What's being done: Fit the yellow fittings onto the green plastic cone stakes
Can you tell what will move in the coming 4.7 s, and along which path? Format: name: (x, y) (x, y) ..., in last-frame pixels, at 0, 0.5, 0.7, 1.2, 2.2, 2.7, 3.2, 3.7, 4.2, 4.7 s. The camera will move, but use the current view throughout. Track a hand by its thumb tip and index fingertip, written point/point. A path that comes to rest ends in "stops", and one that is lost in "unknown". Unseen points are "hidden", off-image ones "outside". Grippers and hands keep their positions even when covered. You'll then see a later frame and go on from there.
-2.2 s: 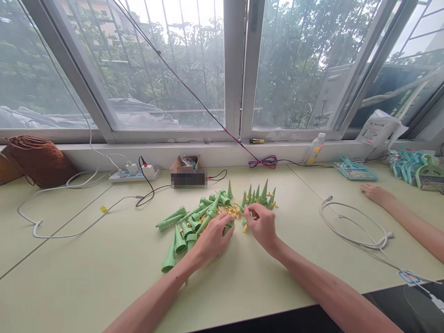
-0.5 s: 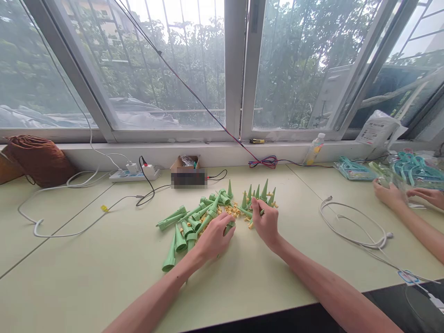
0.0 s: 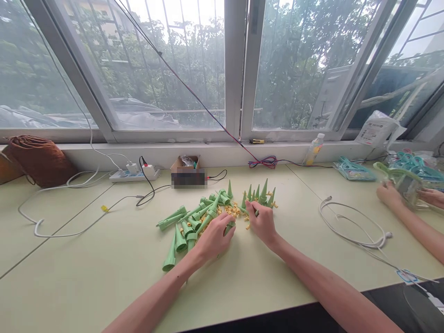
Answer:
left hand: (233, 226)/(236, 227) (233, 226)/(237, 227) (233, 227)/(238, 226) (233, 225)/(237, 224) (233, 225)/(238, 223) (234, 224)/(236, 223) (232, 221)/(233, 220) (232, 220)/(233, 220) (233, 219)/(232, 217) (231, 215)/(228, 218)
right hand: (248, 203)/(252, 218) (241, 208)/(245, 221) (237, 212)/(239, 222) (240, 210)/(244, 225) (237, 213)/(240, 224) (248, 210)/(248, 208) (239, 217)/(242, 229) (236, 217)/(237, 228) (236, 218)/(235, 227) (231, 227)/(227, 228)

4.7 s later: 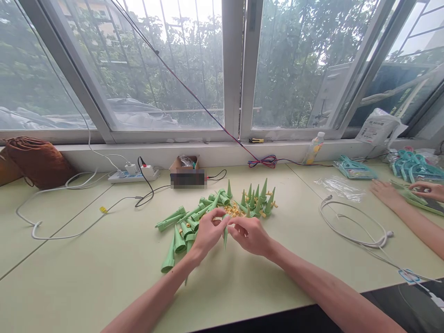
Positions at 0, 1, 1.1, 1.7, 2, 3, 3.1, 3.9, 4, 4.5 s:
green plastic cone stake: (225, 232) (228, 228) (228, 224) (230, 219) (233, 219) (236, 220) (236, 220) (238, 218) (238, 218) (240, 215)
right hand: (230, 228)/(227, 229) (227, 238)/(223, 240) (228, 233)/(223, 234) (237, 223)/(231, 224) (243, 217)/(235, 220) (248, 214)/(241, 219) (248, 214)/(241, 218) (251, 212)/(244, 217) stops

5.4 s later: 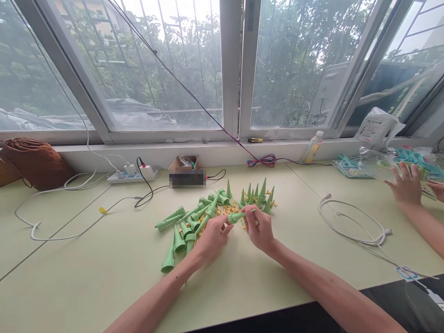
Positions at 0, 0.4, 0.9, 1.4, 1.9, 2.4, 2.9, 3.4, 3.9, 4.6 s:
left hand: (232, 225)/(229, 232) (230, 228)/(231, 234) (231, 228)/(231, 234) (231, 224)/(228, 233) (230, 223)/(229, 231) (226, 221)/(229, 229) (227, 222)/(226, 232) (227, 218)/(228, 225) (229, 213)/(226, 225) (229, 213)/(224, 225)

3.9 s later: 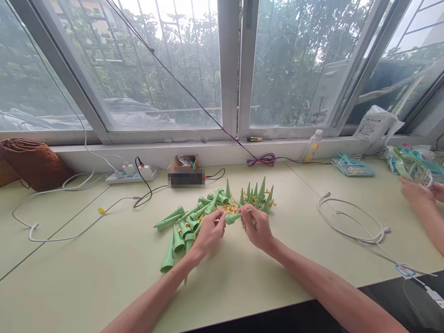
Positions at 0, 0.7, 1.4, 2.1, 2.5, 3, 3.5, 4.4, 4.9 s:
green plastic cone stake: (233, 217) (233, 217) (232, 217) (234, 217) (234, 216) (234, 217) (234, 217) (225, 207) (225, 207)
left hand: (228, 213)/(225, 224) (228, 212)/(224, 225) (227, 210)/(223, 225) (228, 210)/(222, 224) (229, 210)/(225, 220) (230, 211)/(227, 215) (231, 214)/(231, 224) (232, 214)/(234, 222) (231, 211)/(235, 222)
right hand: (245, 211)/(239, 218) (244, 210)/(239, 217) (244, 211)/(239, 217) (241, 212)/(238, 219) (243, 210)/(238, 217) (243, 209)/(237, 217) (241, 208)/(239, 217) (228, 224)/(230, 220) (233, 217)/(231, 222)

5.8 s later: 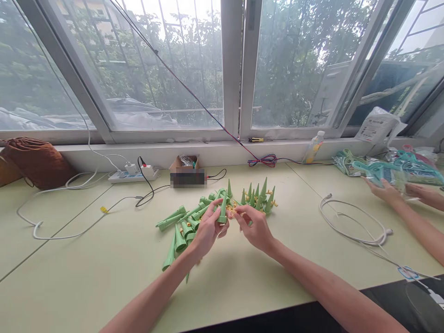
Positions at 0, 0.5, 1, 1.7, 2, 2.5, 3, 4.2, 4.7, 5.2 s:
left hand: (225, 208)/(226, 200) (224, 206)/(228, 210) (226, 206)/(227, 216) (226, 206)/(224, 215) (225, 206)/(226, 215) (226, 207)/(227, 216) (221, 204)/(218, 212) (227, 207)/(225, 217) stops
right hand: (236, 214)/(234, 215) (235, 216)/(233, 218) (235, 217)/(233, 218) (235, 216)/(233, 219) (233, 220)/(231, 220) (232, 221)/(229, 221) (231, 223)/(229, 225) (239, 213)/(237, 217) (236, 219)/(240, 229) (233, 223)/(240, 234)

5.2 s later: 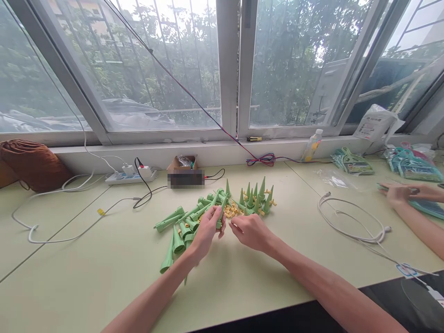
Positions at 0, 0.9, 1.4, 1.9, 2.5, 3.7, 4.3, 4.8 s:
green plastic cone stake: (221, 214) (220, 213) (220, 214) (220, 215) (222, 216) (219, 215) (218, 213) (213, 208)
small yellow fitting: hidden hidden hidden (236, 222) (227, 222) (223, 215) stops
left hand: (224, 207)/(222, 218) (221, 205)/(220, 217) (222, 206)/(220, 217) (222, 206)/(221, 218) (225, 208)/(223, 217) (223, 206)/(220, 216) (222, 206)/(219, 214) (215, 202)/(214, 208)
right hand: (232, 223)/(239, 234) (239, 228)/(249, 238) (250, 230)/(252, 237) (240, 226)/(242, 233) (231, 225)/(228, 233) (227, 216)/(225, 218) (227, 215)/(222, 213) (230, 219)/(225, 223)

